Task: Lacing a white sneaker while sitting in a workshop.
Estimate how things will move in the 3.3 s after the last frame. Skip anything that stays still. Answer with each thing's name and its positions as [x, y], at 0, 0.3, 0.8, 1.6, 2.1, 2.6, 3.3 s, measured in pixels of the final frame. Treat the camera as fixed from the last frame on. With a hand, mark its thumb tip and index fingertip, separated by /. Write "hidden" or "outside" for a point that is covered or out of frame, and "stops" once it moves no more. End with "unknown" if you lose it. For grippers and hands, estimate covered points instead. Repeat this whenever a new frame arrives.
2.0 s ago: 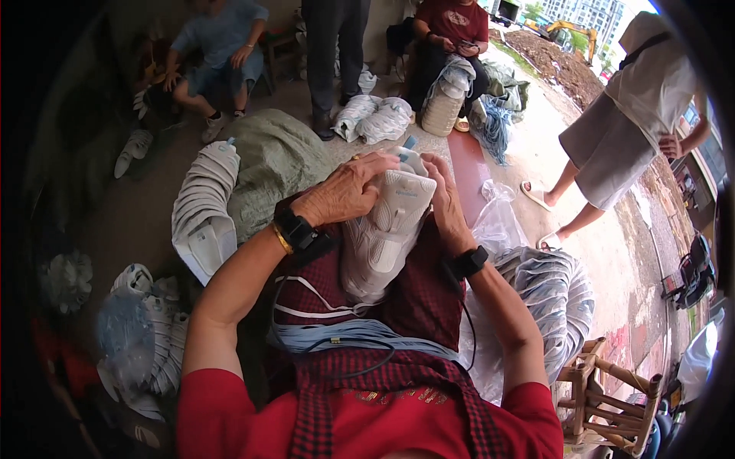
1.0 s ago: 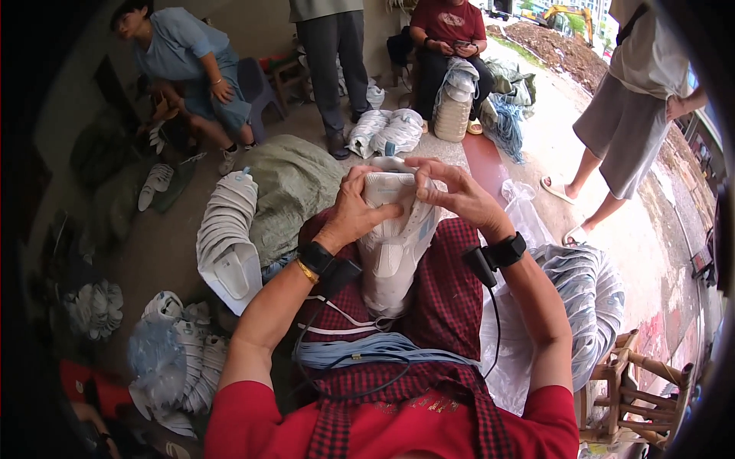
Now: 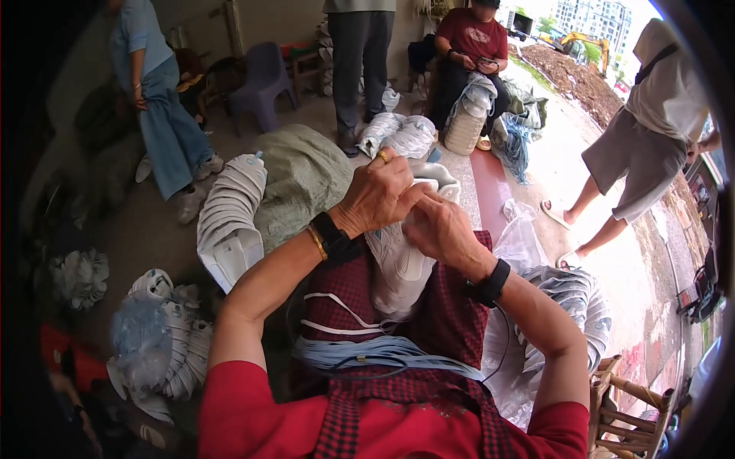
white sneaker upper: [404, 247] [412, 237] [425, 249] [424, 253] [419, 248] [429, 253] [413, 244]
left hand: [424, 185]/[407, 185] [424, 171]/[411, 171] [446, 183]/[426, 183] [441, 185]/[421, 184] [438, 179]/[419, 181] [449, 184]/[433, 181] [396, 165]/[404, 176]
right hand: [413, 227]/[412, 208] [435, 233]/[421, 221] [463, 211]/[462, 197] [453, 210]/[452, 202] [452, 207]/[449, 197] [466, 214]/[459, 199] [436, 216]/[437, 219]

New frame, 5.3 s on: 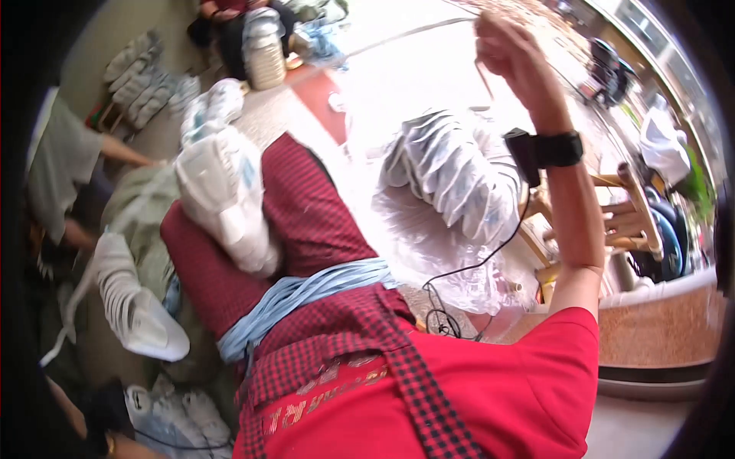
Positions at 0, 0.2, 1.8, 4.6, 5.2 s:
white shoelace: [270, 90] [304, 209] hidden hidden hidden
right hand: [502, 27]/[483, 38] [441, 43]/[411, 58] unknown

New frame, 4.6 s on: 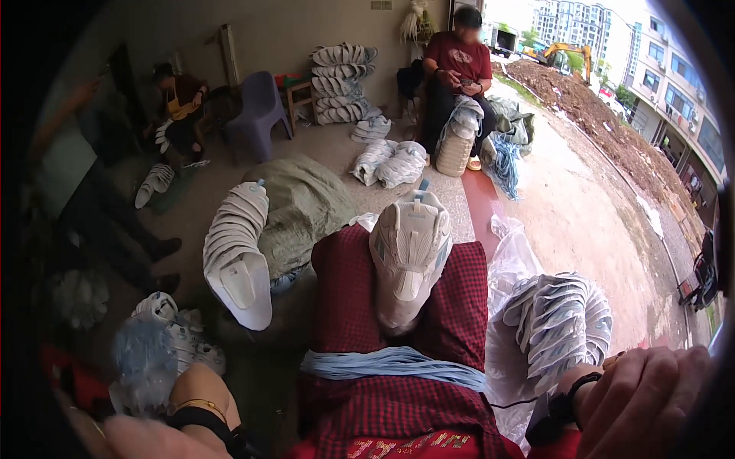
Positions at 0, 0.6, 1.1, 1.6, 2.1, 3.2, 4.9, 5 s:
light blue shoelace: hidden hidden hidden hidden hidden [460, 303] [436, 320] [436, 319]
right hand: [678, 397]/[674, 399] outside/[595, 430] [507, 243]/[500, 234] [422, 343]/[416, 337] [420, 356]/[417, 354] [530, 252]/[526, 245] [424, 262]/[430, 259] [423, 261]/[428, 259]

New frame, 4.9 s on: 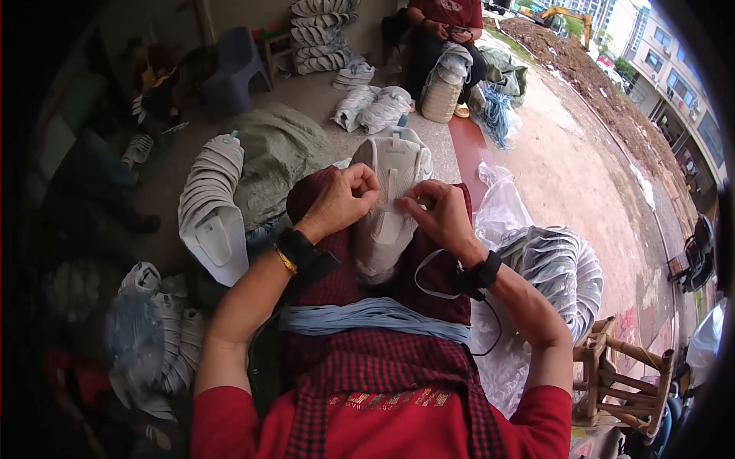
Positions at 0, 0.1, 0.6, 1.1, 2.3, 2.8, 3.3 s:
light blue shoelace: [420, 270] [420, 268] [422, 268] [422, 267] [419, 264] [274, 219] [387, 201]
left hand: [376, 193]/[371, 189] [377, 195]/[373, 189] [379, 195]/[375, 189] [379, 194]/[374, 189] [359, 195]/[354, 193] [43, 273]/[41, 275] [361, 208]/[352, 195]

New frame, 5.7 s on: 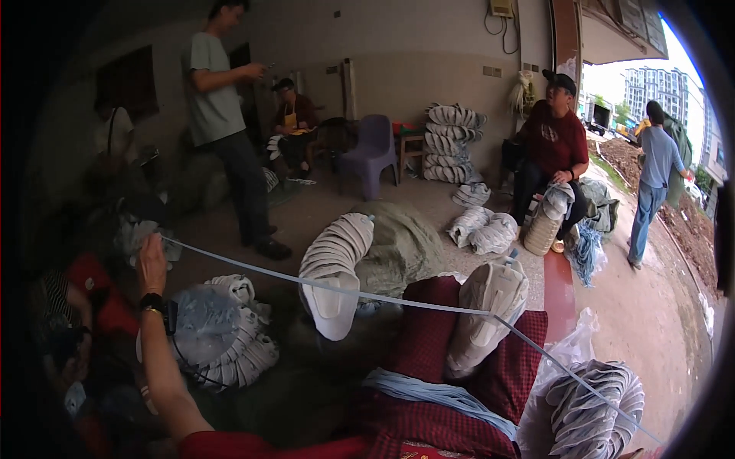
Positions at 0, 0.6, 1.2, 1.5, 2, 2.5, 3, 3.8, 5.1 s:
light blue shoelace: [485, 313] [484, 307] [484, 317] [483, 306] [482, 313] [480, 314] [483, 313] [473, 315] [437, 337]
left hand: [156, 242]/[156, 236] [127, 239]/[123, 228] [410, 225]/[410, 216] [468, 278]/[469, 274] [463, 303]/[464, 299] [465, 311]/[464, 308] [467, 307]/[470, 301] [453, 303]/[466, 300] [467, 309]/[478, 299]

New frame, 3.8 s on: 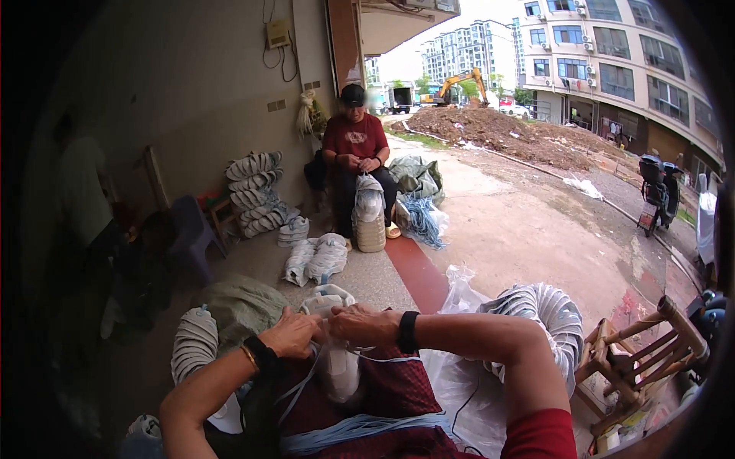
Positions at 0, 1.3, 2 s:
white sneaker upper: [335, 339] [323, 341] [323, 350]
light blue shoelace: [327, 350] [309, 388] [373, 356]
left hand: [302, 351]/[313, 342] [315, 351]/[319, 337] [321, 345]/[319, 338]
right hand: [344, 343]/[332, 334] [359, 340]/[343, 335] [342, 337]/[344, 336]

